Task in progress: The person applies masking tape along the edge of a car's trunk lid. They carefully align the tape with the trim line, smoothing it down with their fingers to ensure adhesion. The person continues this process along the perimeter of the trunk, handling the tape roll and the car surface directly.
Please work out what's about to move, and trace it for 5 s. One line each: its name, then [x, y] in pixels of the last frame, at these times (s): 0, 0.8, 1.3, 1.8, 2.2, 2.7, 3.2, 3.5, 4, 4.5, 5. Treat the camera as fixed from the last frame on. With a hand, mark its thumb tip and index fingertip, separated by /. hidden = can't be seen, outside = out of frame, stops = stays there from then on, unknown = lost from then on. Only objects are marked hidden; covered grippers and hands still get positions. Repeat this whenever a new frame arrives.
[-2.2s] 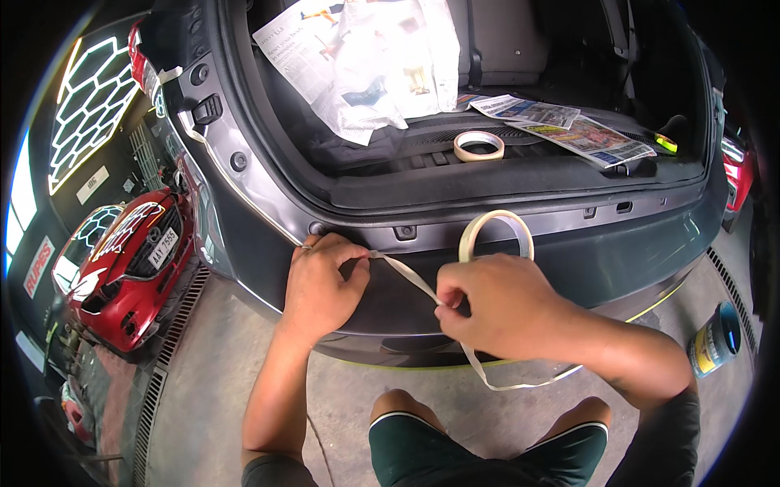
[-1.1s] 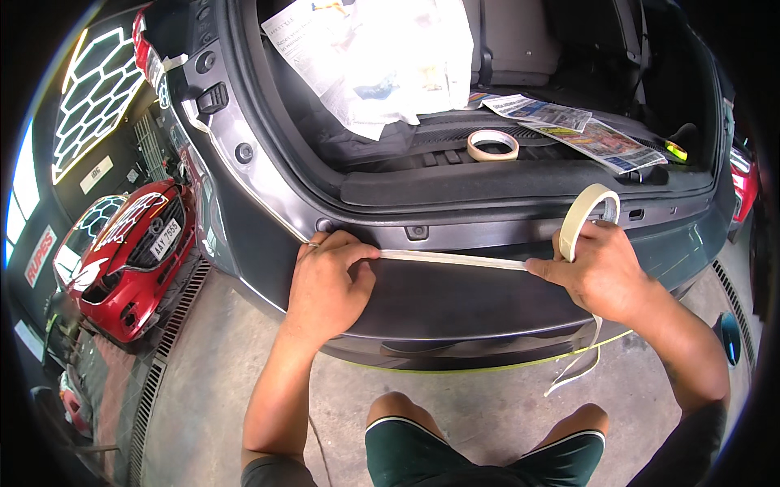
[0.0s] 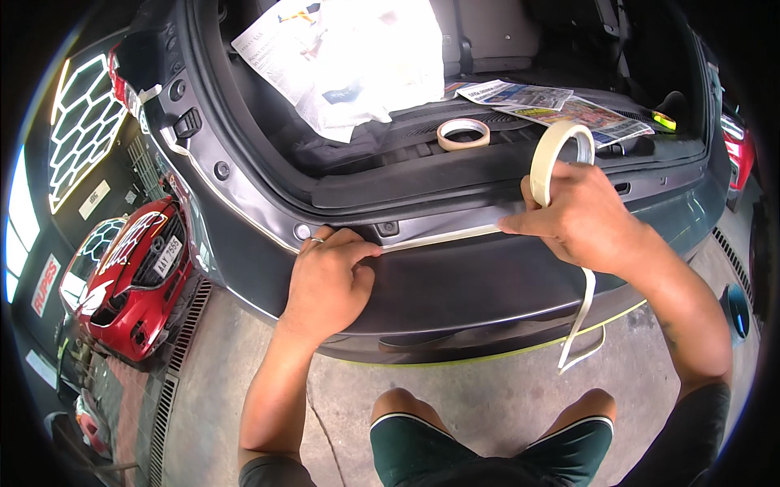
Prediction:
cream masking tape roll: [562, 159] [542, 193] [540, 194] [537, 196] [553, 175] [538, 204] [534, 198] [531, 199] [555, 192] [578, 172] [592, 169]
left hand: [354, 270]/[373, 253] [380, 270]/[397, 250] [411, 264]/[426, 245] [427, 261]/[442, 243] [406, 261]/[420, 245] [405, 262]/[420, 244] [459, 256]/[467, 240] [409, 264]/[422, 245] [358, 265]/[368, 250] [325, 253]/[323, 248] [279, 254]/[282, 242]
right hand: [536, 235]/[511, 224] [525, 237]/[505, 228] [526, 239]/[507, 229] [522, 242]/[526, 231] [530, 231]/[526, 220] [531, 244]/[526, 233] [527, 242]/[526, 233] [526, 244]/[526, 235] [536, 236]/[522, 223] [536, 221]/[530, 207] [544, 239]/[549, 207]

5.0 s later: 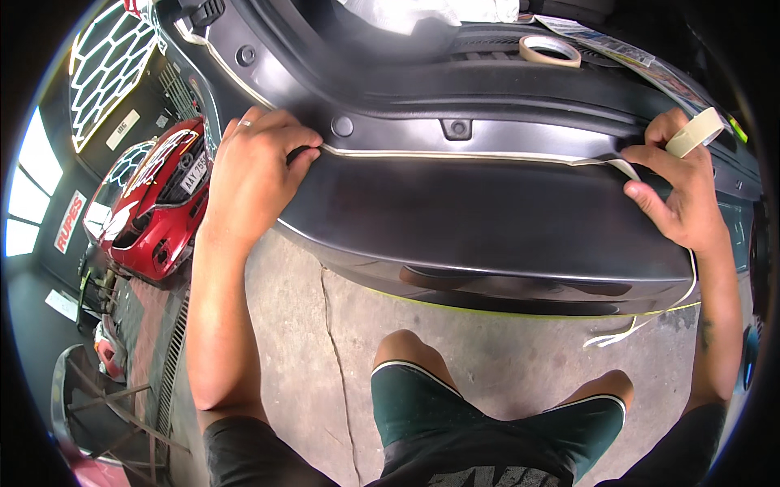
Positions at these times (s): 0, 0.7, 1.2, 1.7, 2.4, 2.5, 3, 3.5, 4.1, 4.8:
long strip of masking tape: [597, 162] [598, 160] [598, 159] [597, 159] [598, 160] [598, 159] [596, 160] [595, 160] [628, 165] [631, 198]
left hand: [306, 154]/[311, 138] [333, 143]/[331, 142] [337, 148]/[337, 148] [343, 151]/[344, 147] [344, 150]/[347, 145] [343, 150]/[344, 144] [346, 155]/[350, 150] [340, 147]/[343, 142] [241, 132]/[248, 127] [257, 135]/[260, 128]
right hand: [631, 192]/[640, 158] [645, 166]/[650, 154] [644, 164]/[650, 156] [645, 164]/[650, 157] [644, 167]/[650, 159] [643, 168]/[649, 159] [641, 169]/[647, 159] [641, 171]/[646, 161] [651, 108]/[643, 81] [684, 88]/[672, 66]

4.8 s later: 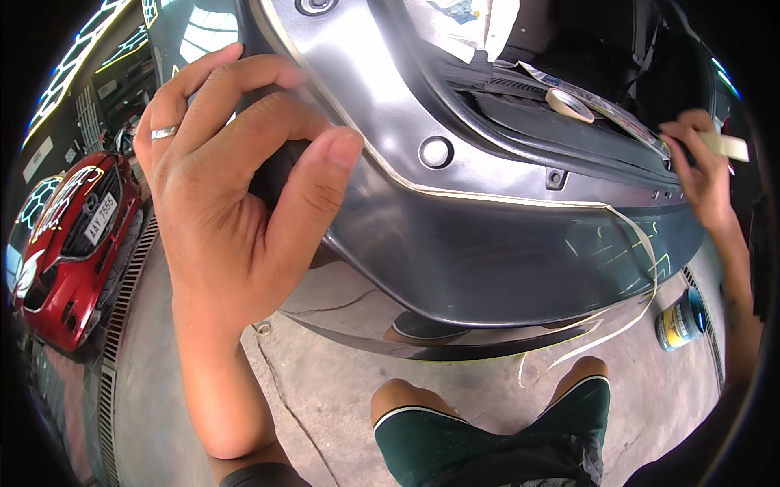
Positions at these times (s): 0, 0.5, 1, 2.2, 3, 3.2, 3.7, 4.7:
cream masking tape roll: [724, 147] [509, 140] [498, 153] [496, 154] [661, 147] [705, 151] [666, 190] [658, 183]
long strip of masking tape: [629, 222] [641, 210] [660, 190] [607, 205] [532, 196] [532, 196] [616, 211] [598, 209]
left hand: [320, 136]/[298, 128] [292, 143]/[277, 138] [280, 149]/[273, 139] [279, 152]/[275, 145] [276, 152]/[274, 149] [279, 157]/[277, 152] [268, 178]/[267, 162] [461, 208]/[463, 186]
right hand: [671, 142]/[668, 129] [448, 180]/[435, 164] [430, 173]/[433, 159] [435, 175]/[431, 161] [519, 153]/[510, 138] [626, 147]/[628, 128] [617, 225]/[620, 213] [621, 223]/[624, 223]

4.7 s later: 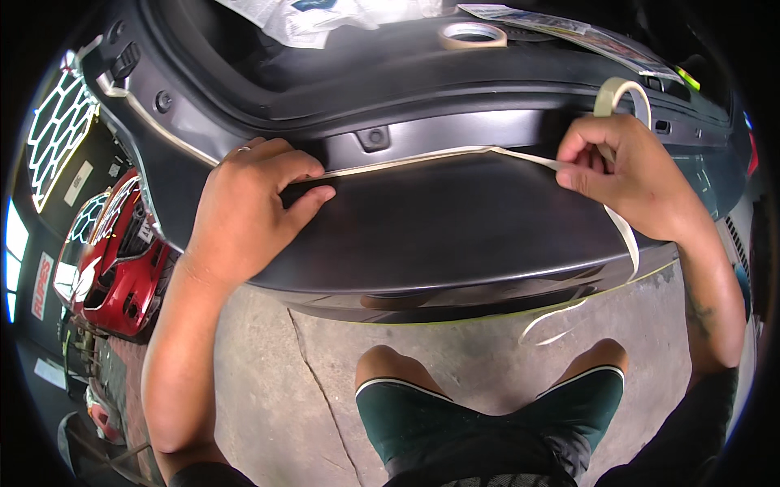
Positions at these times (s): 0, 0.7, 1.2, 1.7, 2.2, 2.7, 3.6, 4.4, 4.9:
cream masking tape roll: [623, 112] [638, 75] [673, 131] [678, 124] [661, 104] [652, 88] [643, 96] [636, 94] [627, 95]
long strip of masking tape: [536, 159] [545, 140] [583, 169] [578, 141] [577, 145] [577, 141] [572, 140] stops
left hand: [313, 189]/[308, 171] [386, 169]/[385, 154] [442, 155]/[440, 143] [452, 155]/[451, 145] [473, 152]/[475, 141] [488, 142]/[485, 137] [523, 142]/[513, 135] [538, 140]/[521, 136] [566, 139]/[550, 138]
right hand: [563, 176]/[573, 176] [588, 145]/[579, 119] [627, 189]/[629, 181] [643, 165]/[624, 142] [634, 158]/[617, 146] [627, 151]/[615, 138] [624, 152]/[608, 140] [623, 152]/[600, 136] [615, 153]/[605, 144]

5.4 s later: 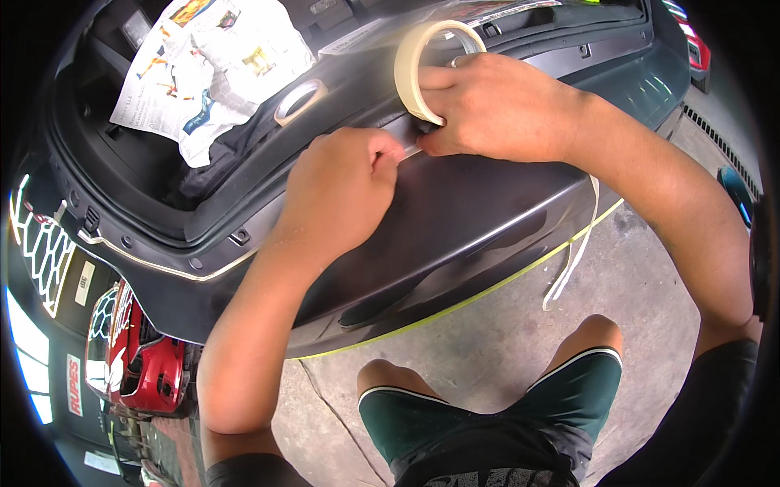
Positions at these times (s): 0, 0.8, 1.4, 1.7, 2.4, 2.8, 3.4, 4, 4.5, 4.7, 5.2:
cream masking tape roll: [439, 71] [460, 53] [473, 27] [473, 31] [466, 31] [514, 48] [464, 65] [447, 62] stops
long strip of masking tape: [413, 150] [409, 151] [426, 136] [426, 136] [416, 136] [415, 134] [407, 152] stops
left hand: [390, 157]/[384, 158] [296, 232]/[289, 222] [329, 198]/[317, 201] [325, 194]/[316, 193] [304, 220]/[306, 210] [304, 222]/[307, 212] [301, 222]/[318, 205] [330, 201]/[344, 192] [309, 210]/[323, 201] [342, 187]/[357, 177] [328, 197]/[318, 182]
right hand: [454, 140]/[443, 139] [466, 129]/[461, 126] [454, 121]/[459, 106] [454, 123]/[454, 112] [463, 120]/[452, 108] [480, 123]/[451, 114] [471, 138]/[441, 134] [460, 137]/[430, 132] [466, 130]/[433, 134] stops

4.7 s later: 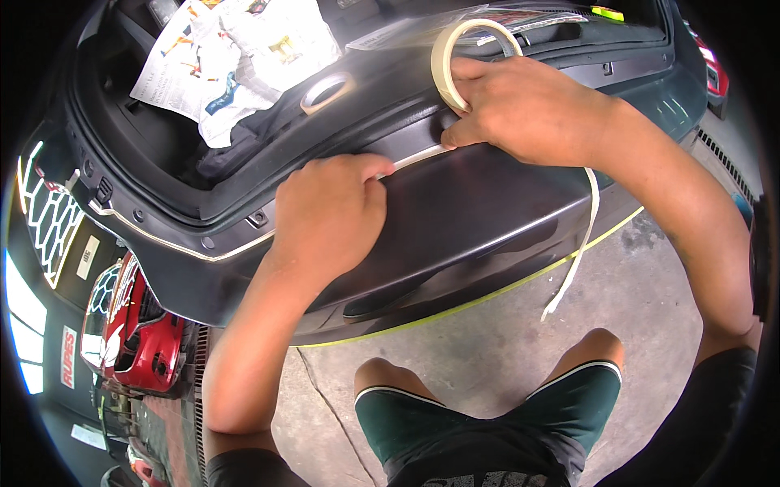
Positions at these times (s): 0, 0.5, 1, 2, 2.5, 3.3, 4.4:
cream masking tape roll: [475, 66] [476, 66] [474, 73] [467, 69] [463, 63] [468, 50] [504, 43]
long strip of masking tape: [431, 151] [433, 152] [436, 149] [440, 145] [435, 145] [450, 137] [453, 134]
left hand: [364, 179]/[379, 170] [350, 187]/[341, 172] [384, 162]/[379, 117] [415, 136]/[419, 57] [395, 140]/[414, 59] [368, 176]/[362, 172] [391, 159]/[392, 153]
right hand: [492, 136]/[454, 136] [493, 136]/[453, 137] [486, 142]/[470, 139] [482, 136]/[482, 133] [481, 128]/[470, 127] [476, 132]/[483, 118] [476, 132]/[482, 116]

